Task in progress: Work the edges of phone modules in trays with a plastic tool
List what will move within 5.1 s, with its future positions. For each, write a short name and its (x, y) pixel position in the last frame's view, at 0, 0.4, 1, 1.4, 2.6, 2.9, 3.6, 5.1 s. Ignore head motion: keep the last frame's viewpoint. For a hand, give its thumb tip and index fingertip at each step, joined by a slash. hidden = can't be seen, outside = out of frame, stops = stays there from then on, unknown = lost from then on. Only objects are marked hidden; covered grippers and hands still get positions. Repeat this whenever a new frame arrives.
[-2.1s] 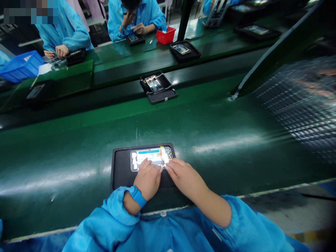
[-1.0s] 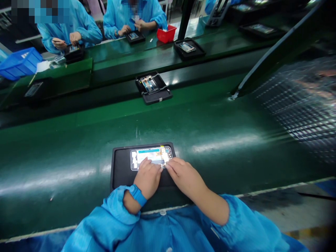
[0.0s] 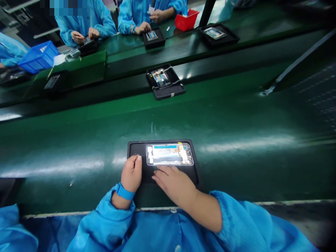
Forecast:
cream plastic pry tool: hidden hidden (212, 166) (201, 162) (185, 164) (202, 162) (199, 164) (197, 164)
left hand: (140, 158)/(141, 156) (140, 159)/(142, 157) (177, 166)/(178, 167) (176, 164)/(179, 162) (178, 165)/(180, 165) stops
right hand: (156, 177)/(155, 175) (175, 169)/(173, 166) (210, 150)/(210, 146) (208, 151)/(203, 145) (190, 166)/(186, 167) (210, 147)/(204, 143) (205, 151)/(197, 151) (190, 160)/(189, 165)

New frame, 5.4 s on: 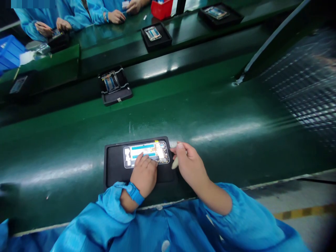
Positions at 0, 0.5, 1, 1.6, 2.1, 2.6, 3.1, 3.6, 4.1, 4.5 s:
cream plastic pry tool: (175, 163) (169, 160) (168, 161) (166, 160) (166, 158) (159, 150) (157, 149) (157, 148) (158, 146) (174, 142)
left hand: (154, 165)/(158, 165) (154, 165)/(157, 164) (154, 164)/(158, 164) (154, 162)/(157, 162) (149, 152)/(151, 153) (150, 153)/(152, 151) (151, 154)/(152, 151) (148, 154)/(152, 148) (150, 148)/(151, 147) (116, 175)/(115, 167)
right hand: (178, 145)/(173, 146) (178, 153)/(174, 151) (176, 154)/(170, 155) (171, 149)/(166, 154) (173, 147)/(169, 147) (168, 139)/(164, 137) (163, 143)/(159, 139) (148, 145)/(147, 150) (166, 134)/(161, 140) (188, 128)/(183, 131)

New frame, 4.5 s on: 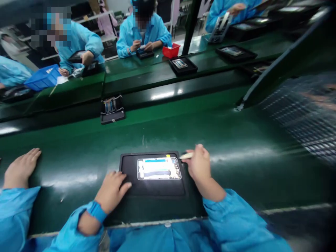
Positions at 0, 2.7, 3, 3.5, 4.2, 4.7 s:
cream plastic pry tool: (186, 156) hidden (193, 158) (180, 163) hidden hidden
plain black tray with phone module: (152, 174) (7, 199) (7, 199) (7, 199) hidden hidden
taped black tray with phone module: (112, 109) (162, 171) (162, 171) (157, 170) stops
left hand: (130, 182)/(128, 174) (143, 209)/(134, 201) (141, 199)/(135, 195) (158, 184)/(156, 177) stops

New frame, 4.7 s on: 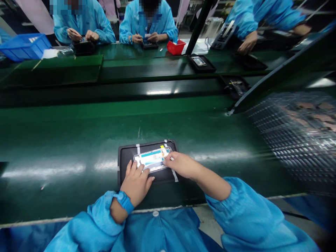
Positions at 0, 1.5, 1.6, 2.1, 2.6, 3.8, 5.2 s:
cream plastic pry tool: hidden (182, 164) (181, 162) (180, 162) (179, 162) (180, 162) (176, 161)
left hand: (151, 177)/(150, 170) (164, 168)/(165, 169) stops
right hand: (165, 162)/(167, 164) (188, 149)/(183, 149) (191, 150)/(186, 149) (190, 156)/(187, 153) (189, 156)/(185, 153) (191, 156)/(185, 155) (185, 150)/(179, 156)

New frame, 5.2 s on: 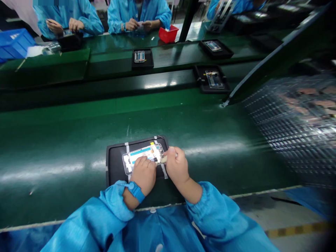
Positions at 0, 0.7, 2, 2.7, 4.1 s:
cream plastic pry tool: (163, 160) (166, 163) (166, 161) (168, 163) (157, 152)
left hand: (154, 165)/(154, 167) (154, 167)/(155, 168) (153, 167)/(155, 169) (154, 167)/(155, 169) (150, 156)/(151, 153)
right hand: (171, 148)/(166, 154) (178, 155)/(170, 158) (163, 158)/(160, 162) (180, 154)/(173, 157) (163, 143)/(159, 143)

